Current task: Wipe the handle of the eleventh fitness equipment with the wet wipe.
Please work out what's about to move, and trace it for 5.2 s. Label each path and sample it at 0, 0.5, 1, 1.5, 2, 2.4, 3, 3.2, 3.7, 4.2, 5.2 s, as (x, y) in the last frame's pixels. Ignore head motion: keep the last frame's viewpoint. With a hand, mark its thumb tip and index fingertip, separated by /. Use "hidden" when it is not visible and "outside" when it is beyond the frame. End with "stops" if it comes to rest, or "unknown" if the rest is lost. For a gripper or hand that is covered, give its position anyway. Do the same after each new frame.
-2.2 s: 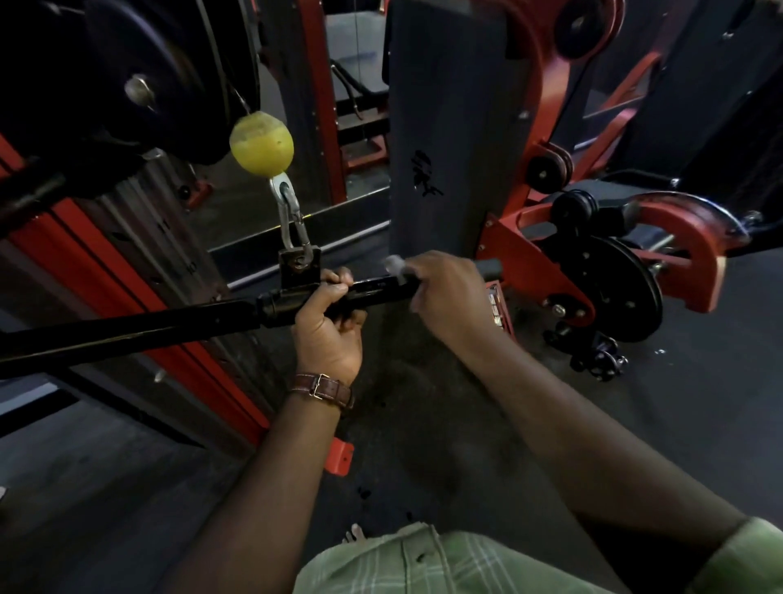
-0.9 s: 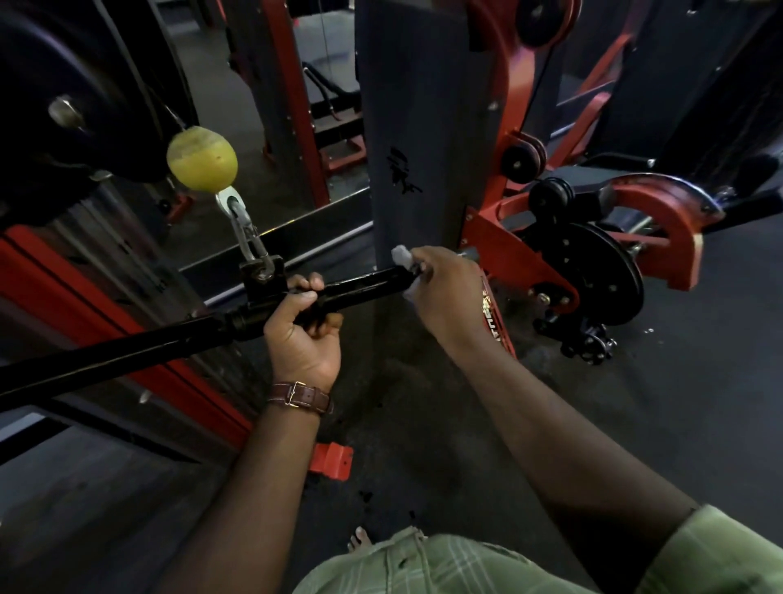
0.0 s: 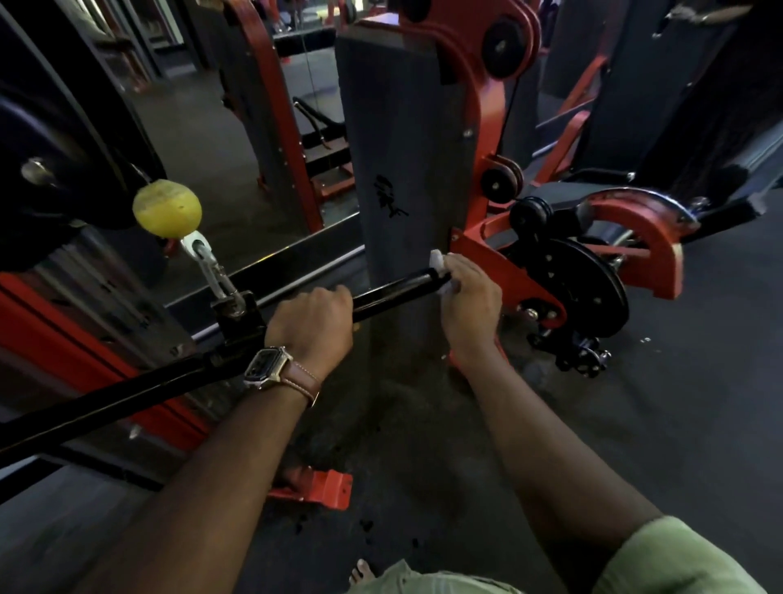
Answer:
crumpled grey-white wet wipe: (440, 267) (452, 275) (423, 280) (446, 258) (394, 244) (407, 257) (416, 239) (349, 282) (431, 230) (389, 281) (79, 309)
black straight cable bar: (245, 350) (245, 360) (240, 369) (244, 368) (241, 369) (238, 370) (236, 376) (235, 376) (233, 378) (240, 368) (264, 312)
left hand: (358, 310)/(342, 297) (362, 314)/(345, 298) (359, 313)/(341, 298) (361, 310)/(339, 299) (356, 309)/(335, 297) (351, 311)/(331, 300) (353, 308)/(332, 301) (351, 302)/(331, 295) (349, 301)/(331, 298) (347, 294)/(333, 284) (122, 348)/(102, 350)
right hand: (441, 281)/(429, 261) (455, 267)/(451, 257) (424, 265)/(414, 248) (453, 248)/(452, 234) (413, 266)/(404, 247) (405, 267)/(407, 259) (423, 248)/(414, 234) (373, 278)/(360, 271) (430, 243)/(420, 224) (381, 285)/(363, 276) (74, 326)/(34, 307)

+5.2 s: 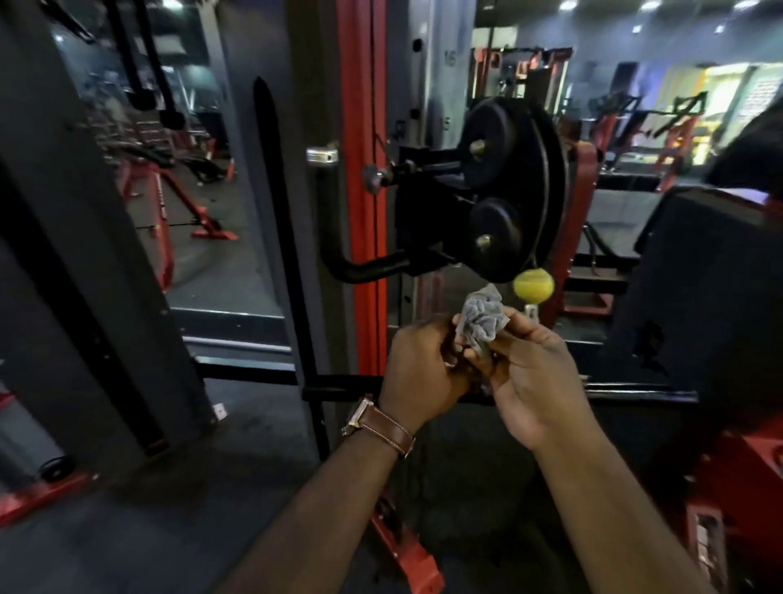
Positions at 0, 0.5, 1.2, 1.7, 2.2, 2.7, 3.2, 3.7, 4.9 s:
crumpled grey-white wet wipe: (482, 318) (379, 264) (380, 256) (387, 252) (386, 263) (382, 291) (386, 247) hidden (333, 239)
left hand: (465, 346)/(460, 342) (357, 274)/(335, 256) (354, 261)/(353, 263) (356, 263)/(352, 273) (354, 265)/(347, 274) (356, 263)/(351, 265) (358, 264)/(354, 276) (327, 230)/(350, 246) (323, 244)/(352, 244)
right hand: (476, 325)/(465, 307) (384, 263)/(381, 256) (386, 268)/(369, 267) (395, 256)/(389, 251) (380, 277)/(379, 266) (376, 280)/(373, 277) (391, 250)/(388, 248) (354, 259)/(341, 259) (335, 227)/(342, 211)

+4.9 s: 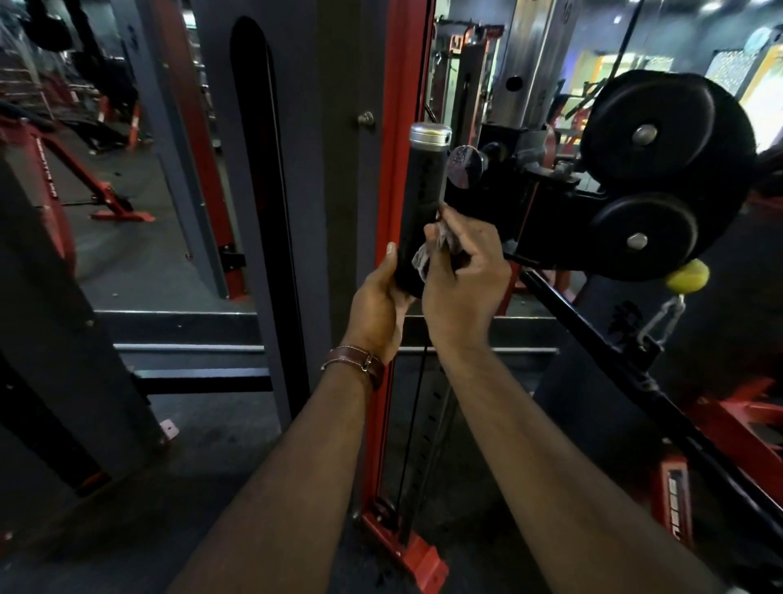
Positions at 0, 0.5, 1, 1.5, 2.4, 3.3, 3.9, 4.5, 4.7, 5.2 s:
crumpled grey-white wet wipe: (432, 249) (436, 257) hidden hidden (404, 279) hidden hidden (421, 217) (442, 242) (425, 229)
left hand: (395, 252)/(424, 248) (362, 247)/(409, 241) (350, 260)/(411, 265) (388, 245)/(437, 255) (430, 268)/(435, 282) (396, 242)/(415, 257) (426, 271)/(436, 280) (408, 234)/(439, 237) (401, 229)/(440, 234) (401, 233)/(441, 232)
right hand: (436, 233)/(446, 211) (424, 241)/(405, 228) (409, 260)/(397, 260) (436, 264)/(438, 237) (408, 280)/(407, 282) (370, 280)/(384, 281) (396, 231)/(397, 236) (429, 232)/(437, 223) (440, 229)/(451, 215) (445, 212)/(446, 202)

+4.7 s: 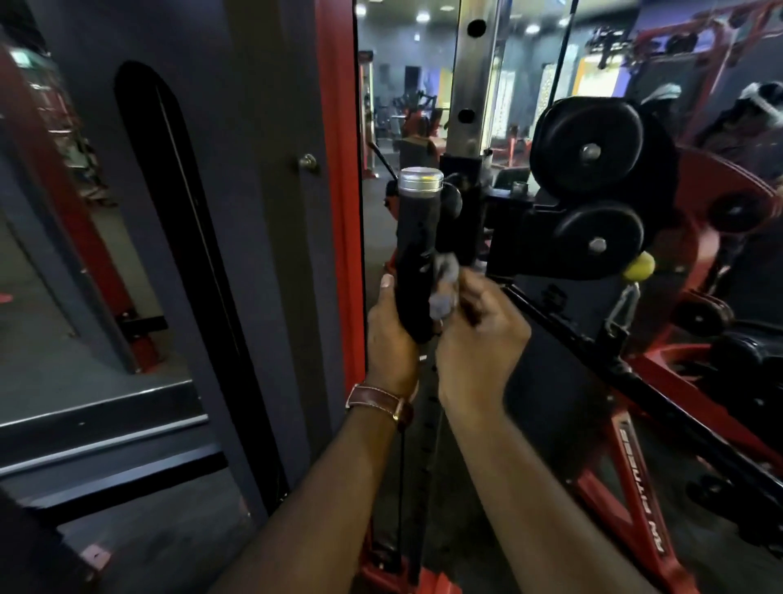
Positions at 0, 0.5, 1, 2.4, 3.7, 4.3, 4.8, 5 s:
crumpled grey-white wet wipe: (444, 284) (426, 276) (424, 226) (379, 274) (422, 153) (440, 163) (441, 303) (451, 246)
left hand: (388, 276)/(438, 276) (389, 279)/(435, 272) (389, 283)/(428, 277) (405, 296)/(415, 292) (418, 231)/(436, 262) (413, 243)/(434, 272) (394, 292)/(433, 318) (389, 299)/(431, 318)
right hand: (440, 272)/(447, 254) (444, 254)/(443, 244) (443, 218)/(445, 212) (394, 259)/(395, 259) (436, 166)/(418, 155) (451, 210)/(438, 191) (440, 278)/(416, 261) (448, 228)/(427, 196)

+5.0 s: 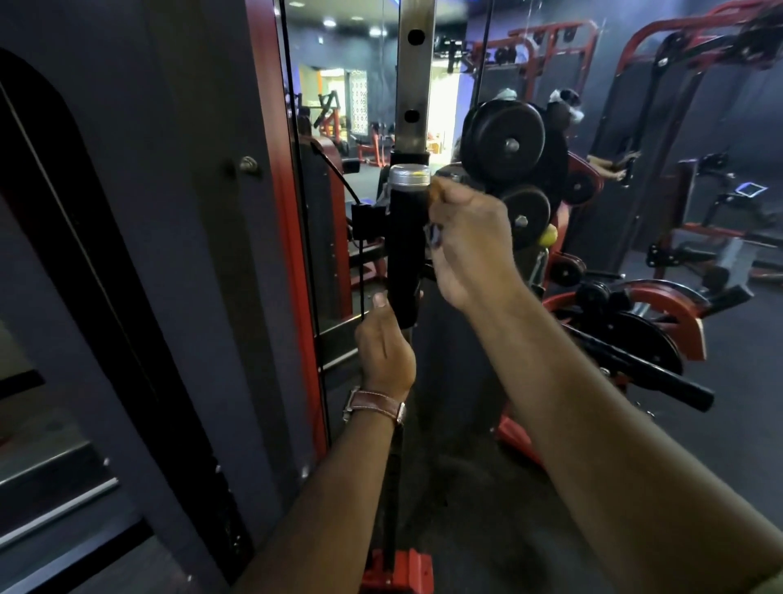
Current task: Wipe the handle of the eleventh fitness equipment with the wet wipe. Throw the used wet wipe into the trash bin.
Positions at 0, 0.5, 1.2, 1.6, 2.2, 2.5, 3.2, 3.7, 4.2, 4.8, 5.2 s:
crumpled grey-white wet wipe: (433, 233) (429, 244) (423, 259) (426, 171) (383, 182) (426, 176) hidden hidden hidden hidden hidden
left hand: (379, 291)/(415, 302) (356, 288)/(405, 282) (388, 297)/(422, 297) (382, 230)/(432, 260) (385, 233)/(432, 273) (387, 246)/(427, 270) unknown
right hand: (430, 217)/(405, 190) (434, 310)/(413, 302) (431, 236)/(430, 220) (422, 150)/(427, 143) (376, 151)/(378, 174) (441, 170)/(423, 189) unknown

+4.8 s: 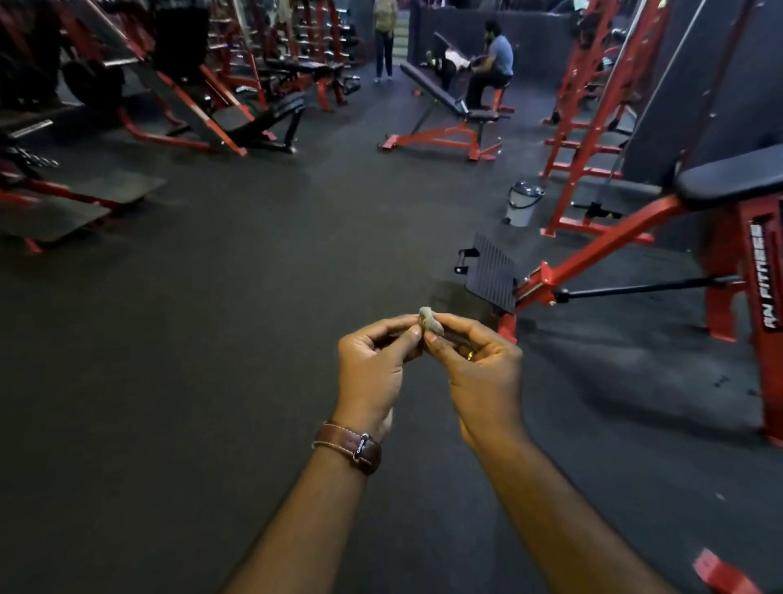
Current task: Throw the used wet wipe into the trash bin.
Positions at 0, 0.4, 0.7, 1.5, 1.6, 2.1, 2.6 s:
crumpled grey-white wet wipe: (429, 322) (407, 192) (423, 147) (460, 107) (461, 106) (489, 100) (519, 106)
left hand: (416, 326)/(420, 314) (402, 194)/(403, 188) (418, 152)/(419, 141) (455, 111)/(458, 107) (457, 107)/(459, 103) (485, 102)/(487, 101) (515, 107)/(517, 105)
right hand: (426, 330)/(430, 308) (404, 192)/(408, 184) (421, 150)/(425, 146) (457, 109)/(461, 107) (459, 104)/(463, 103) (486, 100)/(490, 101) (517, 106)/(520, 105)

